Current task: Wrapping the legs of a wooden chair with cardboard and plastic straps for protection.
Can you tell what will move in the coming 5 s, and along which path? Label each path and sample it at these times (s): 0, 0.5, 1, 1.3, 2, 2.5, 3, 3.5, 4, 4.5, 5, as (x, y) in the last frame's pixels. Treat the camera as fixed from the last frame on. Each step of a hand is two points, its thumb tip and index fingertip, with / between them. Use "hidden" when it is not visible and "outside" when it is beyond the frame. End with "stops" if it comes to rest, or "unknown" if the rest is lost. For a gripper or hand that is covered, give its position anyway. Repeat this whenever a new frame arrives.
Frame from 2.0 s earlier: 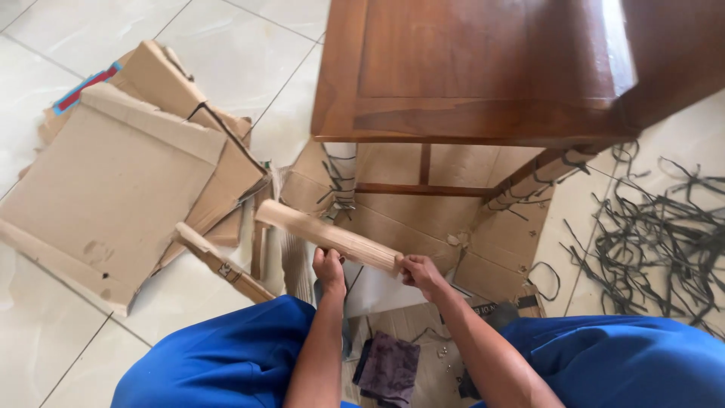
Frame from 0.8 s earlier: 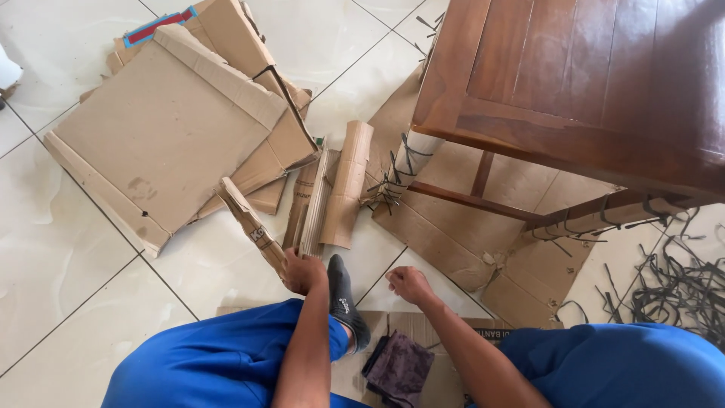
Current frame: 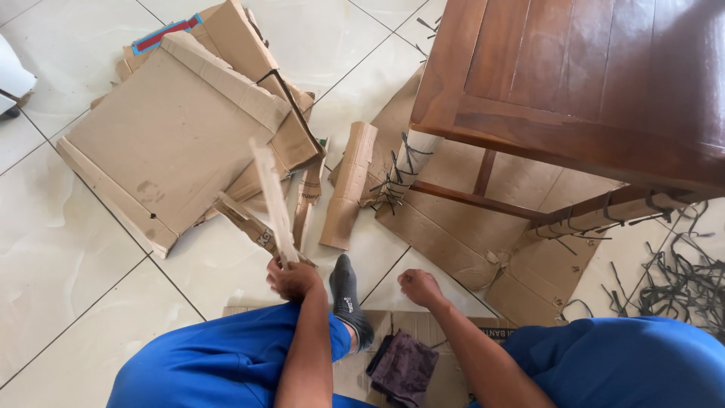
pale ribbed corrugated cardboard strip: (273, 202) (331, 195) (330, 198) (330, 198) (351, 220) (367, 221) (353, 207) (344, 211) (336, 216) (346, 202) (346, 202)
narrow cardboard strip with green print: (308, 193) (308, 193) (308, 193) (309, 191) (349, 204) (380, 221) (396, 245) (383, 248) (370, 254) (377, 256) (376, 251)
narrow cardboard strip with black lettering: (262, 236) (268, 240) (268, 240) (268, 240) (268, 240) (268, 240) (268, 240) (268, 240) (256, 260) (274, 255) (251, 256)
left hand: (287, 265)/(281, 258) (313, 236)/(307, 239) (313, 246)/(310, 249) (314, 243)/(307, 237) (388, 273)/(379, 256) (390, 281)/(391, 273) (323, 258)/(320, 249) (312, 269)/(301, 269) (301, 269)/(294, 269) (320, 265)/(317, 267) (289, 277)/(283, 265)
right hand: (401, 281)/(400, 281) (398, 283)/(398, 281) (400, 284)/(400, 282) (400, 283)/(399, 282) (380, 237)/(379, 243) (412, 252)/(411, 244) (425, 280)/(420, 270) (406, 290)/(403, 263) (405, 295)/(389, 265) (398, 288)/(395, 269) (396, 280)/(396, 264)

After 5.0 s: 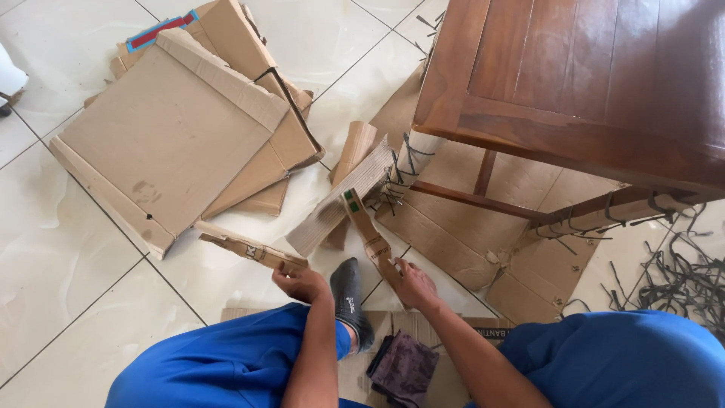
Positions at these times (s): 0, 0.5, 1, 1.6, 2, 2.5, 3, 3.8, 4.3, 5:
pale ribbed corrugated cardboard strip: (338, 201) (338, 201) (338, 201) (338, 195) (317, 193) stops
narrow cardboard strip with green print: (376, 246) (378, 248) (381, 240) (369, 246) (344, 237) stops
narrow cardboard strip with black lettering: (253, 250) (328, 191) (414, 220) (439, 245) (457, 241) (494, 211) (484, 193) stops
left hand: (290, 272)/(283, 261) (350, 251)/(343, 237) (405, 267)/(409, 261) (364, 229)/(361, 210) (335, 224)/(321, 207) (445, 212)/(449, 205) (449, 200)/(465, 178) (444, 203)/(459, 181) (453, 200)/(471, 185) (430, 201)/(423, 188)
right hand: (396, 275)/(396, 259) (387, 245)/(385, 238) (419, 256)/(426, 236) (443, 273)/(451, 256) (464, 274)/(472, 246) (504, 220)/(499, 199) (497, 206)/(496, 181) (495, 208)/(493, 181) (501, 205)/(502, 187) (499, 208)/(498, 187)

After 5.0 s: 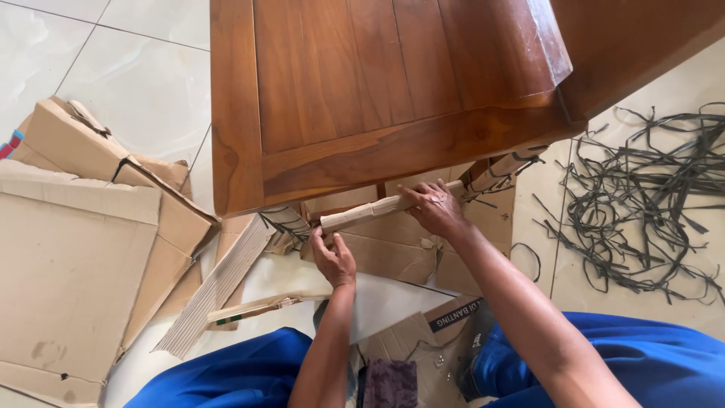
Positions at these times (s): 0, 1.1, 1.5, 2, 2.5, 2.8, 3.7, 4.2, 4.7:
short black plastic strap: (527, 258) (527, 258) (527, 258) (515, 245) (519, 239) (513, 245) (456, 262) (462, 261) (454, 259)
left hand: (336, 235)/(323, 226) (362, 221)/(359, 196) (355, 217)/(359, 193) (379, 227)/(371, 196) (455, 267)/(464, 253) (498, 254)/(501, 253) (464, 254)/(459, 251) (450, 236)/(449, 230) (434, 204)/(439, 185)
right hand: (407, 211)/(397, 190) (409, 209)/(404, 181) (419, 206)/(419, 180) (493, 257)/(507, 241) (540, 251)/(536, 244) (531, 248)/(524, 241) (475, 288)/(472, 273) (467, 273)/(467, 275) (464, 272)/(461, 273)

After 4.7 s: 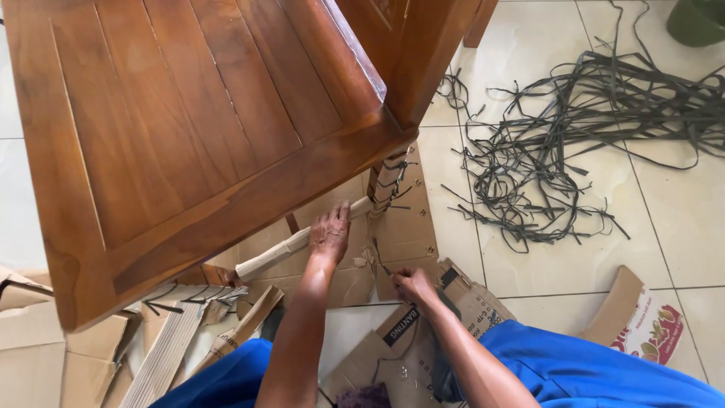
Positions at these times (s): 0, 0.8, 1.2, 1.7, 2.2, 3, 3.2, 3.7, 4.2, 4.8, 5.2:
narrow cardboard strip with black lettering: (302, 239) (306, 241) (303, 255) stops
short black plastic strap: (386, 270) (364, 223) (355, 220) (357, 221) (361, 226) (361, 224) (362, 220) (365, 223) stops
left hand: (347, 225)/(345, 206) (362, 221)/(345, 208) (353, 218)/(348, 219) (348, 220)/(349, 204) (359, 221)/(355, 227) (364, 228)/(368, 220) (367, 225)/(368, 220) (364, 225)/(355, 234) (366, 224)/(351, 229) (356, 226)/(359, 217) (348, 222)/(351, 214)
right hand: (393, 282)/(392, 284) (371, 227)/(367, 225) (364, 215)/(365, 225) (364, 218)/(366, 232) (381, 238)/(367, 234) (366, 235)/(360, 228) (371, 228)/(364, 220) (371, 227)/(372, 225) (373, 228)/(371, 227) (375, 231)/(377, 229) (376, 236)/(377, 235)

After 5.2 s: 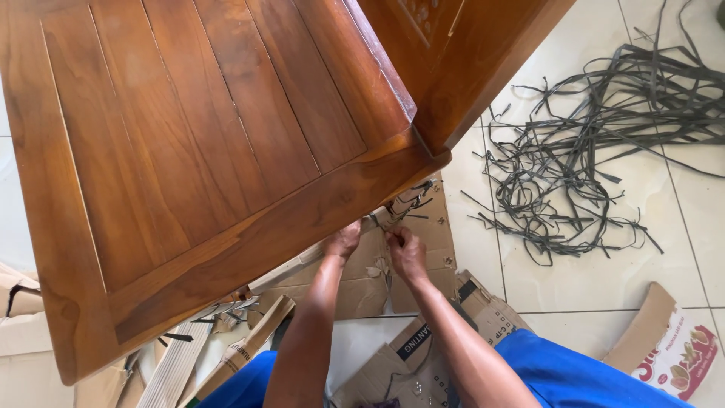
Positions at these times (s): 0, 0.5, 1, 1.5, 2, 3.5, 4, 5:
left hand: (355, 221)/(357, 212) (349, 226)/(353, 212) (351, 228)/(365, 217) (374, 227)/(367, 222) (365, 231)/(365, 223) (371, 229)/(353, 215) stops
right hand: (384, 236)/(386, 235) (385, 239)/(384, 232) (373, 229)/(374, 219) (376, 226)/(376, 223) (377, 221)/(380, 218) (371, 229)/(370, 222) (375, 242)/(375, 240) (433, 251)/(433, 249)

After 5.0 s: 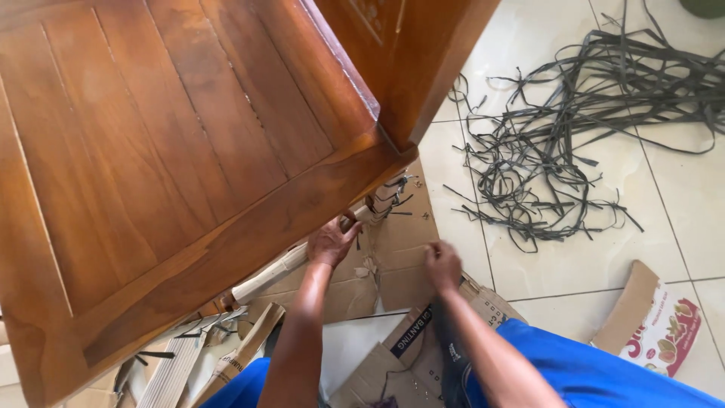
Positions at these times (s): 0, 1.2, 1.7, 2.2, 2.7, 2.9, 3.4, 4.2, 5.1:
narrow cardboard strip with black lettering: (299, 254) (307, 258) (307, 258) (307, 258) (307, 258) (307, 258) (307, 258) (306, 259) (314, 255)
short black plastic strap: hidden hidden (480, 238) (414, 261) (374, 283) (368, 287) (358, 290) (374, 283) (328, 277)
left hand: (365, 226)/(355, 221) (414, 305)/(417, 299) (419, 313)/(423, 307) (408, 284)/(402, 272) (366, 279)/(371, 279) (350, 278)/(357, 275) (334, 278)/(340, 274) (324, 262)/(316, 245) (327, 258)/(316, 247)
right hand: (428, 248)/(428, 246) (489, 245)/(492, 230) (482, 260)/(480, 245) (419, 281)/(412, 276) (390, 298)/(390, 295) (380, 302)/(382, 300) (377, 304)/(379, 303) (373, 293)/(372, 294) (332, 253)/(331, 257)

